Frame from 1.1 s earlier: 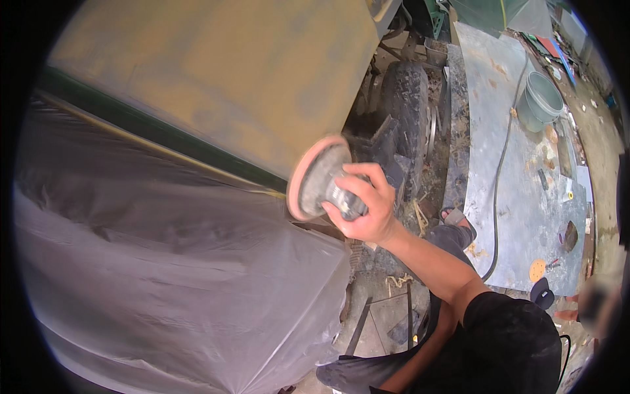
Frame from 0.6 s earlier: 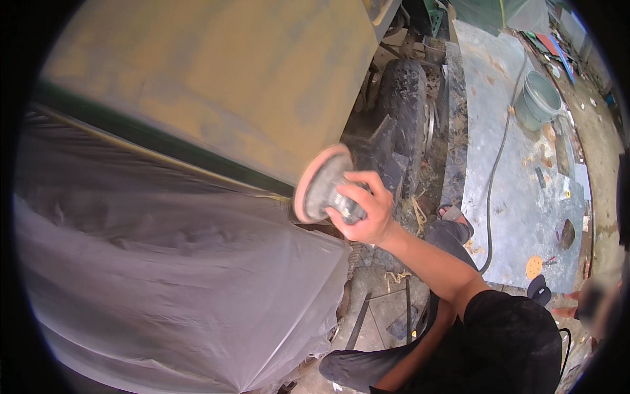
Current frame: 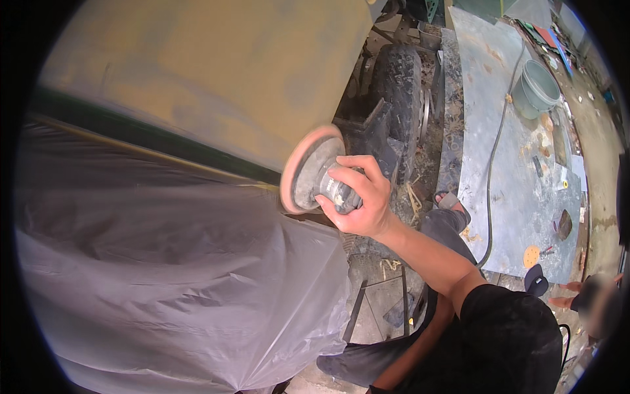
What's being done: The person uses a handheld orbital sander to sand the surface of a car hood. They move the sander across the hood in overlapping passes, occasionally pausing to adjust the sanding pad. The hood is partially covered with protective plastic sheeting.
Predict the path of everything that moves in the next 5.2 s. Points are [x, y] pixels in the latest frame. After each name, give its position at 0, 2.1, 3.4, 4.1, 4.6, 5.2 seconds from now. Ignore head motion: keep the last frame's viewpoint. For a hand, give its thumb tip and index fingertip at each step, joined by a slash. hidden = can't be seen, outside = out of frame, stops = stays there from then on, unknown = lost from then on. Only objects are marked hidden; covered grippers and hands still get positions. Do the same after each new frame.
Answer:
pneumatic orbital sander: [323, 177] [560, 219] [586, 183] hidden hidden [572, 81]
worn sanding disc: [295, 161] [545, 200] [541, 232] stops
new orange sanding disc: [532, 256] [532, 256] [605, 132] hidden hidden [573, 75]
black air hose: [490, 172] [563, 167] [575, 106] hidden hidden [598, 197]
left hand: [448, 284]/[453, 278] [545, 189]/[540, 193] [597, 125]/[596, 121] unknown
right hand: [326, 198]/[336, 173] [562, 216]/[563, 230] [591, 186]/[583, 181] unknown

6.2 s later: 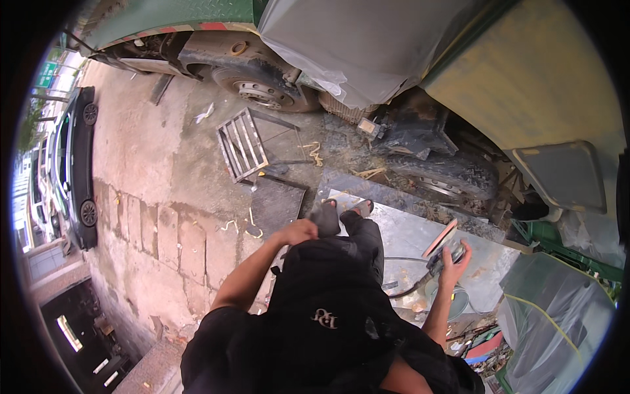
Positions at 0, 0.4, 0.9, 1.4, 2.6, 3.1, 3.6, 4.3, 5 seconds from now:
pneumatic orbital sander: [445, 248] [479, 166] [514, 142] [500, 131] [490, 135] [465, 119] [454, 111] [452, 111] [446, 107]
new orange sanding disc: [439, 238] [472, 150] [521, 125] [510, 119] [500, 124] [477, 109] [467, 102] [465, 102] [460, 100]
black air hose: [406, 290] [431, 221] [476, 241] [480, 228] [448, 200] [444, 193] [437, 189] [432, 191] [430, 185]
left hand: [317, 241]/[315, 238] [276, 229]/[278, 230] [433, 69]/[442, 66] [545, 35]/[565, 37] unknown
right hand: [447, 248]/[461, 241] [473, 174]/[494, 175] [507, 135]/[515, 152] [491, 123]/[498, 138] [481, 127]/[486, 141] [464, 119]/[470, 133] [446, 107]/[454, 121] [445, 106]/[452, 121] [438, 102]/[449, 116]

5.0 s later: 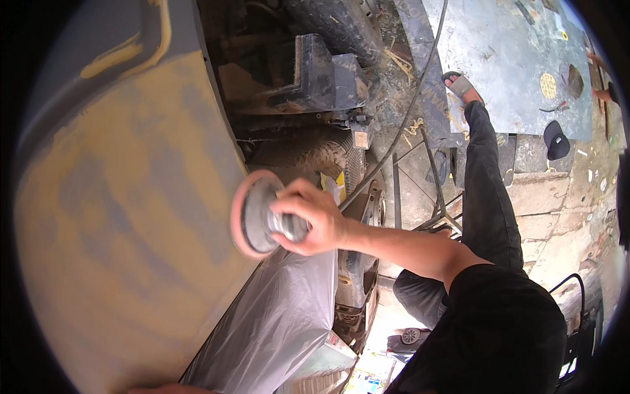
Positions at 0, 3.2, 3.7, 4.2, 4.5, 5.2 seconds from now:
pneumatic orbital sander: [270, 217] [248, 215] [226, 256] [216, 282] [223, 172] [201, 239]
new orange sanding disc: [238, 212] [220, 218] [199, 259] [186, 286] [198, 181] [172, 243]
black air hose: [409, 110] [378, 208] [354, 274] [363, 319] [407, 174] [397, 156]
right hand: [275, 228]/[274, 205] [252, 230]/[246, 216] [233, 259]/[221, 251] [226, 284]/[211, 277] [212, 191]/[220, 149] [210, 245]/[203, 219]

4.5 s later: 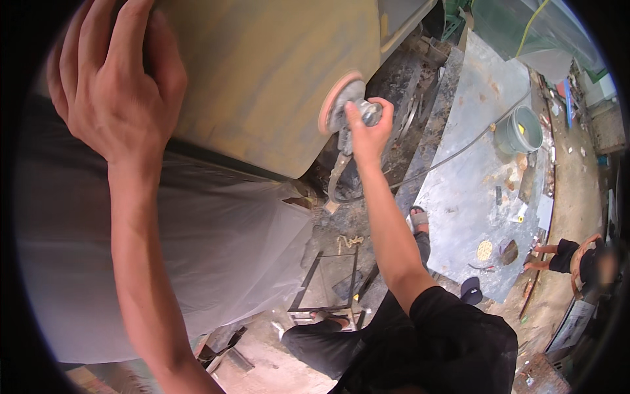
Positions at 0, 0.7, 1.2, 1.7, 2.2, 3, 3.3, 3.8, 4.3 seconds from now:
pneumatic orbital sander: [351, 108] [316, 111] [338, 87] [325, 110] [335, 99] [224, 99] [289, 71] [310, 78] [315, 87]
new orange sanding disc: [332, 97] [294, 91] [317, 69] [315, 87] [324, 78] [206, 47] [265, 34] [283, 52] [285, 62]
black air hose: [433, 167] [449, 143] [461, 142] [456, 135] [455, 141] [466, 125] [456, 106] [468, 103] [480, 93]
left hand: [136, 16]/outside [126, 31]/[130, 1] [258, 215]/[248, 204] [328, 163]/[311, 154] [337, 144]/[330, 139] [294, 175]/[285, 139] [322, 156]/[302, 133] [358, 134]/[337, 114] [371, 123]/[349, 99]
right hand: [337, 107]/[362, 101] [312, 120]/[341, 106] [327, 96]/[353, 87] [323, 111]/[348, 103] [327, 106]/[353, 96] [250, 126]/[259, 78] [283, 96]/[319, 55] [305, 104]/[325, 69] [313, 96]/[339, 61]

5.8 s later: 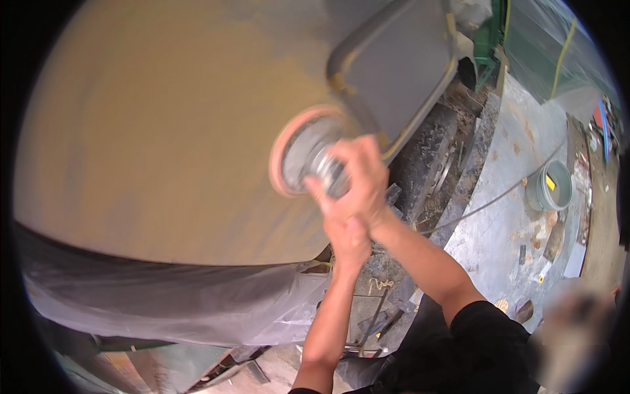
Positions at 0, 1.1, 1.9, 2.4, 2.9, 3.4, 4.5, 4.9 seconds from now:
pneumatic orbital sander: [315, 158] [283, 172] [278, 194] [290, 218] [283, 227] [265, 220] [250, 224] hidden
new orange sanding disc: [287, 136] [242, 170] [236, 195] [255, 220] [250, 228] [226, 224] [213, 226] [168, 210]
black air hose: [463, 217] [372, 294] [389, 310] [402, 307] [411, 317] [399, 328] [403, 336] [236, 250]
left hand: [347, 228]/[340, 197] [345, 213]/[355, 181] [330, 236]/[326, 193] [337, 253]/[332, 217] [331, 255]/[327, 216] [323, 253]/[321, 207] [306, 254]/[301, 210] unknown
right hand: [311, 194]/[323, 167] [289, 198]/[274, 192] [285, 218]/[261, 222] [298, 240]/[272, 250] [286, 245]/[265, 253] [272, 247]/[248, 258] [263, 249]/[241, 260] unknown

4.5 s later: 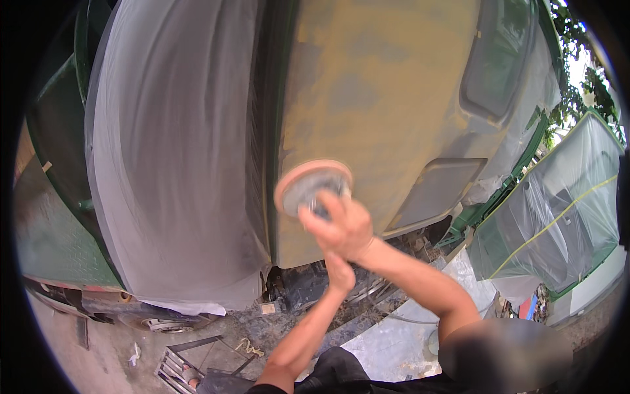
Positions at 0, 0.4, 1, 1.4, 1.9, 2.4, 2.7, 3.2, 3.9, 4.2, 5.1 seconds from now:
pneumatic orbital sander: [315, 194] outside [359, 89] [359, 85] [405, 98] [359, 157] [360, 147] [375, 151] [418, 111] [413, 105] [433, 55]
new orange sanding disc: [308, 168] [319, 127] [340, 54] [343, 50] [386, 71] [351, 125] [355, 117] [376, 118] [419, 82] [412, 75] [429, 26]
black air hose: [406, 319] [463, 177] [412, 238] [408, 237] [404, 236] [354, 297] [333, 297] [353, 313] [385, 274] [391, 277] [421, 244]
left hand: [329, 246]/[335, 219] [452, 13]/[429, 11] [394, 151]/[383, 126] [401, 150]/[392, 129] [397, 181]/[393, 163] [331, 315]/[343, 329] [312, 327]/[325, 343] [308, 339]/[317, 362] [331, 331]/[340, 356] [338, 327]/[347, 352] [359, 294]/[368, 319]
right hand: [320, 215]/[306, 208] outside [352, 112]/[361, 82] [356, 111]/[359, 87] [395, 113]/[416, 94] [353, 169]/[366, 150] [354, 163]/[372, 147] [364, 157]/[391, 142] [397, 126]/[423, 111] [397, 118]/[423, 104] [421, 64]/[445, 51]

